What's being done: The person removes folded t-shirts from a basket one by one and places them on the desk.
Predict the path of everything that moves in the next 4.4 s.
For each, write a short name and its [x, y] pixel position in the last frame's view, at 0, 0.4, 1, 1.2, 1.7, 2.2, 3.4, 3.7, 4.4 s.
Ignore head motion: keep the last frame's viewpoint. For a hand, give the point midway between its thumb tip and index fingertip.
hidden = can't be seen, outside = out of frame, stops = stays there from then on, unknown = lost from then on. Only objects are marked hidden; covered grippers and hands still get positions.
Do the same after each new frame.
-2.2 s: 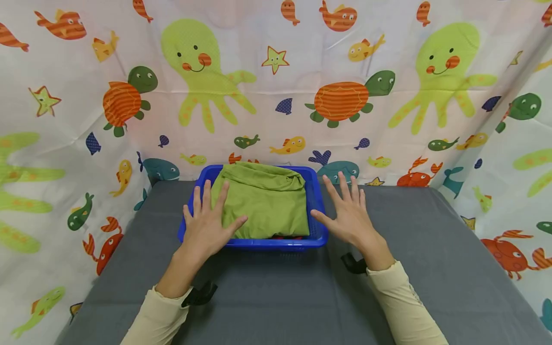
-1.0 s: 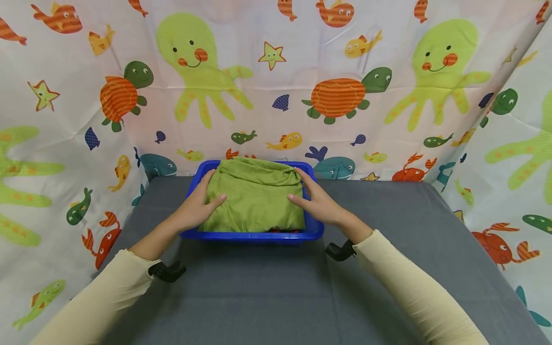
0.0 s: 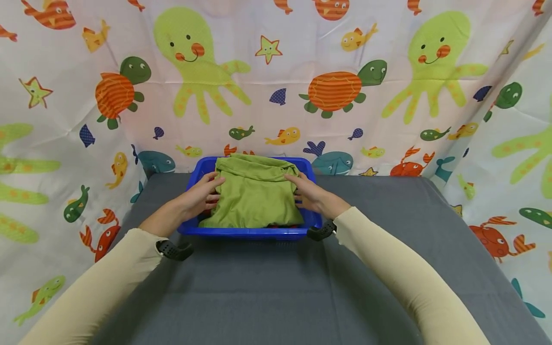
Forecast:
left hand: [224, 175] [228, 176] [233, 177] [233, 178] [241, 180] [237, 179] [237, 177] [240, 180] [242, 187]
right hand: [295, 172] [294, 174] [291, 171] [288, 171] [284, 177] [284, 176] [290, 167] [287, 173] [279, 184]

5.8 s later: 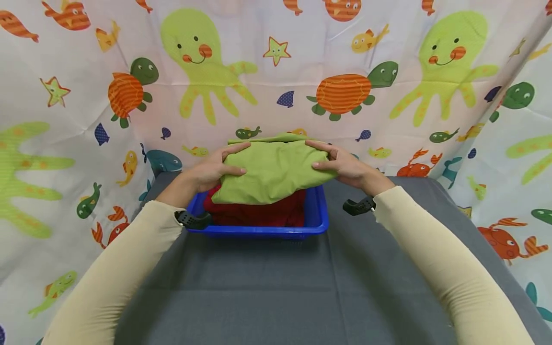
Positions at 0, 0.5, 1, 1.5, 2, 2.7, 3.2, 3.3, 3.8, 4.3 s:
green folded t-shirt: [273, 170] [304, 170] [326, 162] [346, 160] [369, 167] [388, 173] [391, 180] [392, 185] [391, 189] [388, 197]
left hand: [251, 157] [274, 154] [295, 148] [315, 147] [336, 154] [360, 162] [365, 161] [364, 158] [360, 156] [353, 160]
right hand: [310, 153] [336, 150] [356, 145] [375, 143] [392, 147] [415, 151] [418, 153] stops

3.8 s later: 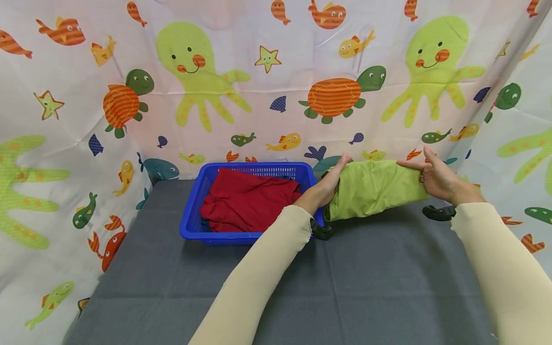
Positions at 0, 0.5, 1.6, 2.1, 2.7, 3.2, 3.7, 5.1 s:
green folded t-shirt: [375, 188] [373, 194] [367, 197] stops
left hand: [350, 156] [344, 161] [341, 170] [340, 173] [325, 183] [308, 189] [297, 186] [236, 179]

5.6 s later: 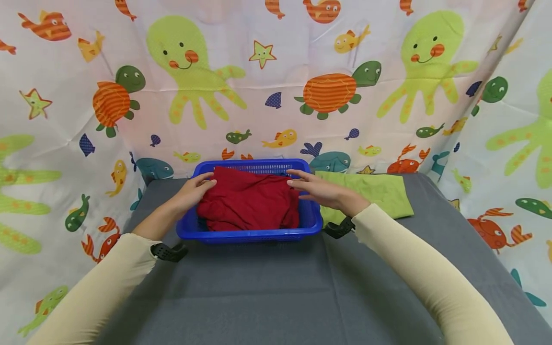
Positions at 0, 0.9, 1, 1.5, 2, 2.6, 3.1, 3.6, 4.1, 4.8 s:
left hand: [219, 178] [218, 174] [218, 173] [228, 178] [231, 178] [238, 192] [236, 195] [230, 189] [226, 185] [222, 178]
right hand: [290, 178] [289, 181] [289, 181] [285, 184] [284, 184] [275, 191] [274, 193] [273, 193] [276, 191] [281, 179]

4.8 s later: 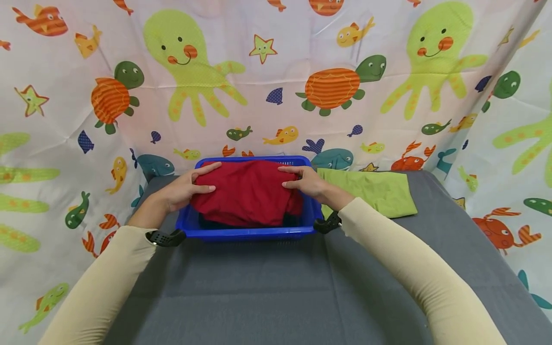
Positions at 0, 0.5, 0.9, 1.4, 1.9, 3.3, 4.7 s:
red folded t-shirt: [248, 194] [250, 189] [252, 187] [255, 182] [249, 189] [250, 197] [300, 172]
left hand: [223, 176] [224, 174] [227, 173] [226, 168] [226, 169] [229, 181] [267, 161]
right hand: [282, 177] [286, 171] [289, 168] [292, 161] [287, 173] [279, 182] [334, 150]

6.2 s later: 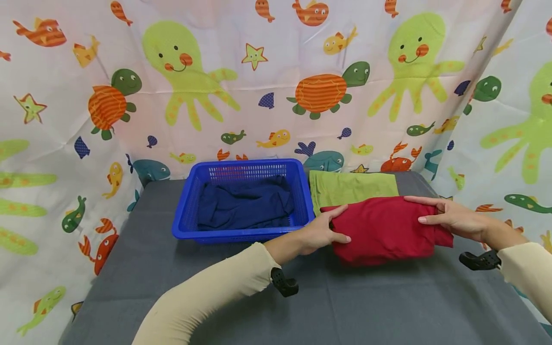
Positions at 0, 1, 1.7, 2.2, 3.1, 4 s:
red folded t-shirt: [385, 230] [377, 239] stops
left hand: [351, 219] [347, 235] [347, 240] [347, 239] [332, 238] [316, 248]
right hand: [411, 207] [403, 218] [403, 228] [403, 225] [421, 209] [392, 203]

